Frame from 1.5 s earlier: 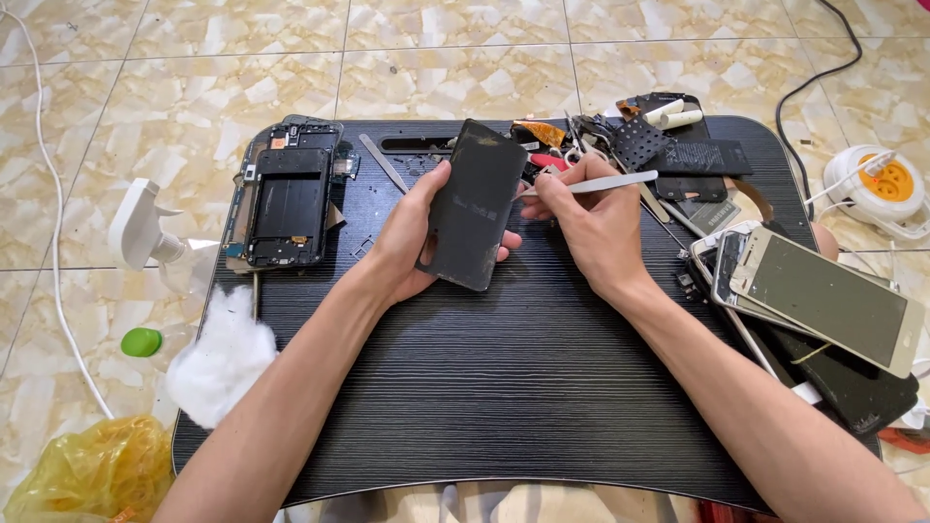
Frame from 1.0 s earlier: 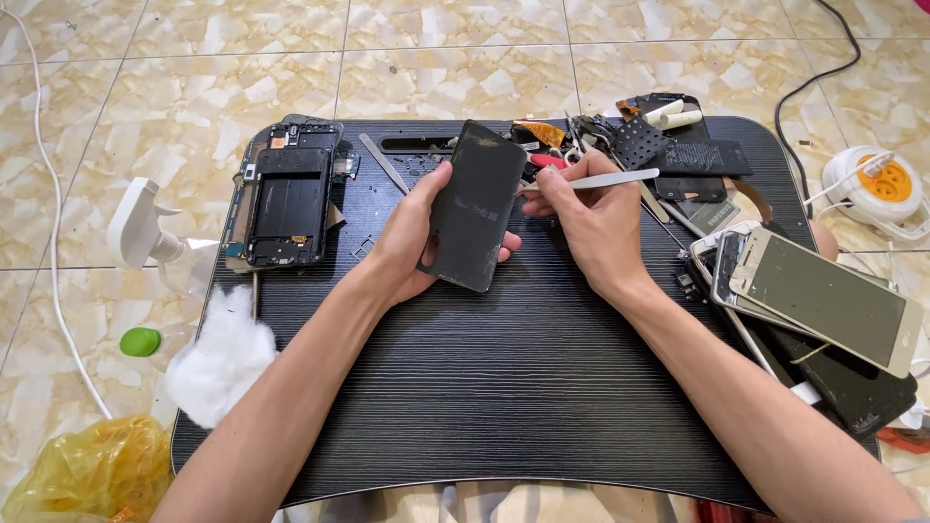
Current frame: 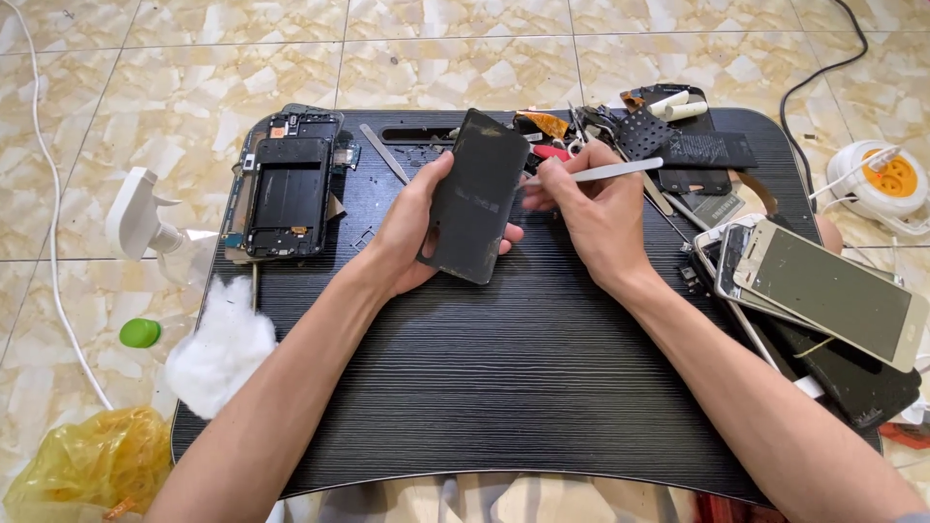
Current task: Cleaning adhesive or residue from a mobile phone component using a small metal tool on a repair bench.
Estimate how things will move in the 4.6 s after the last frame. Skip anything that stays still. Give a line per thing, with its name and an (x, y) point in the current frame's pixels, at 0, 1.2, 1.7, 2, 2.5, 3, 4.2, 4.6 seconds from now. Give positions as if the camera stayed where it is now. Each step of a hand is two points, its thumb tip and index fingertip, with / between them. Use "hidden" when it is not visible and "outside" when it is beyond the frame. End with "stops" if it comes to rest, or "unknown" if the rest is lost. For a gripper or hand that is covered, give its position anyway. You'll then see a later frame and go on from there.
silver metal tweezers: (593, 174) (589, 182) (590, 191) (589, 190) (587, 196) (586, 199) (596, 199) (586, 206)
right hand: (542, 165)/(552, 185) (540, 174)/(551, 199) (540, 177)/(556, 206) (541, 177)/(555, 206) (536, 183)/(552, 211) (536, 186)/(549, 217) (548, 179)/(556, 211) (536, 186)/(551, 216)

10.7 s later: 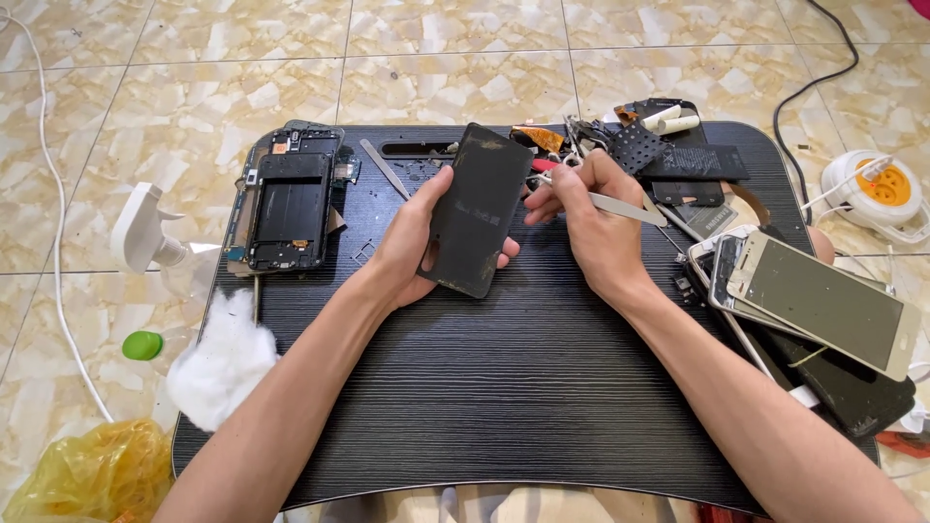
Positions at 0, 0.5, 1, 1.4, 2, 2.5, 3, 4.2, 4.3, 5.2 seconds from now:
black phone back cover: (475, 211) (475, 209) (475, 208) (472, 209) (474, 210) (473, 204) (460, 200) (462, 196) (466, 195) (479, 214)
left hand: (444, 157)/(504, 203) (443, 159)/(502, 201) (445, 158)/(502, 200) (443, 158)/(502, 200) (444, 156)/(503, 200) (442, 155)/(502, 197) (424, 144)/(497, 172) (427, 134)/(495, 170) (427, 134)/(496, 171) (449, 153)/(513, 205)

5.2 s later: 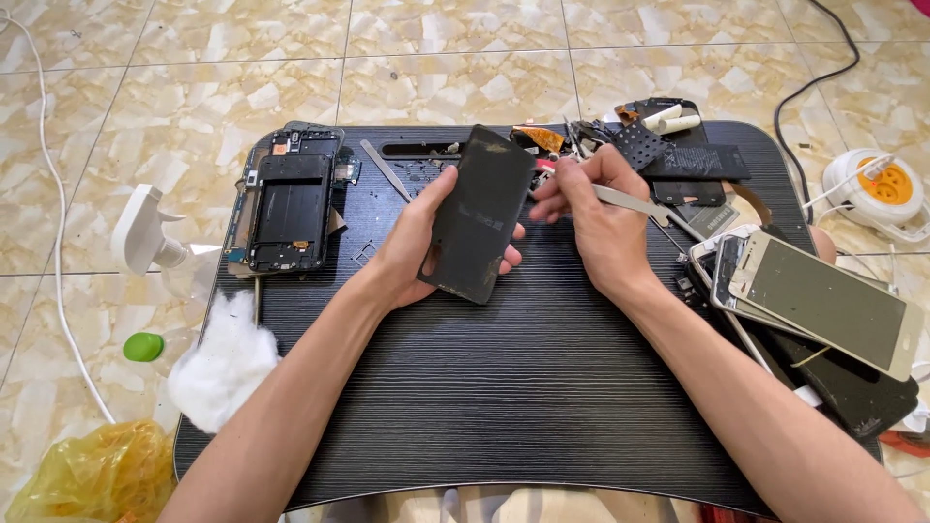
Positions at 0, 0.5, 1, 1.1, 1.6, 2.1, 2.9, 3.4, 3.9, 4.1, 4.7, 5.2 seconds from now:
black phone back cover: (477, 214) (475, 213) (477, 216) (476, 216) (477, 214) (474, 215) (472, 211) (474, 214) (474, 213) (473, 216) (467, 236) (466, 240)
silver metal tweezers: (604, 193) (602, 194) (603, 196) (603, 198) (606, 197) (602, 203) (594, 204) (602, 201) (603, 200) (603, 201) (586, 207) (581, 197)
left hand: (447, 153)/(511, 205) (444, 152)/(509, 203) (447, 155)/(510, 210) (446, 153)/(510, 207) (448, 152)/(510, 203) (444, 154)/(506, 203) (440, 154)/(500, 198) (443, 154)/(505, 199) (444, 151)/(507, 201) (442, 152)/(508, 204) (466, 168)/(502, 192) (477, 209)/(466, 134)
right hand: (560, 159)/(565, 188) (559, 164)/(567, 194) (566, 162)/(571, 193) (562, 168)/(569, 199) (563, 166)/(572, 201) (554, 177)/(570, 210) (548, 176)/(558, 210) (556, 167)/(561, 204) (557, 170)/(565, 204) (561, 165)/(569, 201) (533, 183)/(528, 184) (526, 190)/(535, 180)

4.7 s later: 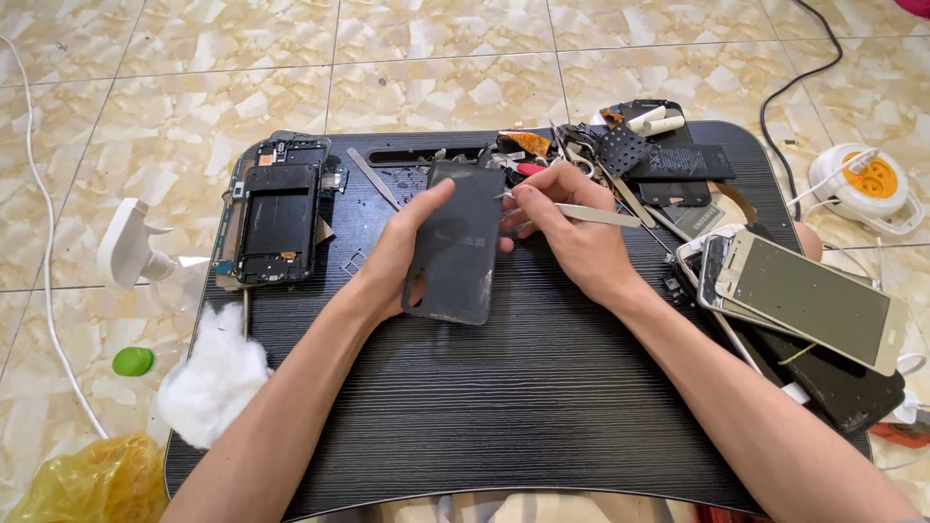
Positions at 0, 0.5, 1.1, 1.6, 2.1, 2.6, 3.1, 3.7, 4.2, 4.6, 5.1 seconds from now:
left hand: (450, 175)/(489, 198) (464, 215)/(452, 142) (449, 213)/(438, 140) stops
right hand: (518, 188)/(515, 189) (513, 196)/(522, 185) (501, 210)/(511, 206) (507, 203)/(515, 205) (507, 196)/(514, 195) (510, 194)/(521, 192) (512, 193)/(518, 194) (505, 202)/(512, 204) (505, 199)/(511, 202) stops

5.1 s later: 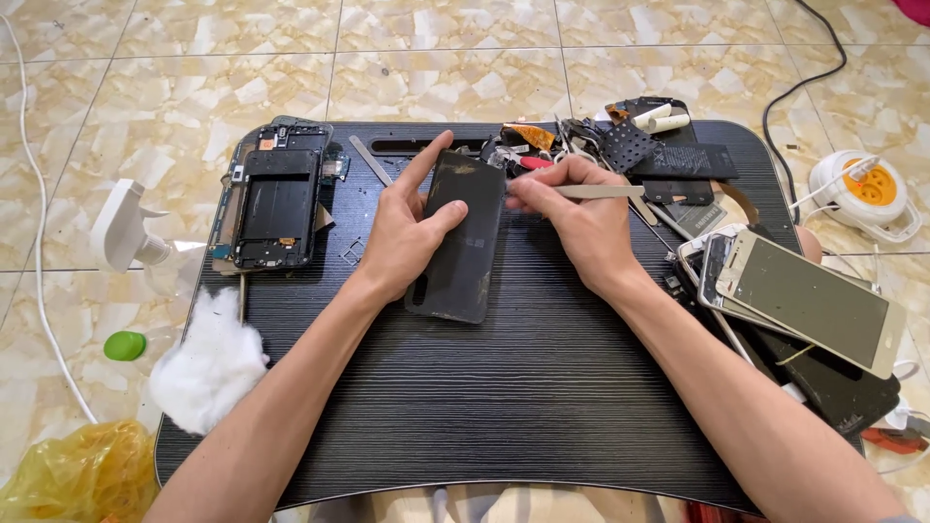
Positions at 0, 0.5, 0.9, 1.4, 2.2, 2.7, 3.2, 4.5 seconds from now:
left hand: (457, 204)/(450, 128) (459, 202)/(451, 126) (456, 202)/(444, 125) (456, 200)/(446, 125) (459, 193)/(451, 122) (439, 176)/(446, 128) stops
right hand: (516, 185)/(522, 190) (514, 193)/(520, 196) (513, 197)/(518, 199) (509, 197)/(514, 198) (509, 195)/(521, 197) (518, 193)/(528, 194) (514, 202)/(527, 209) (520, 210)/(531, 214)

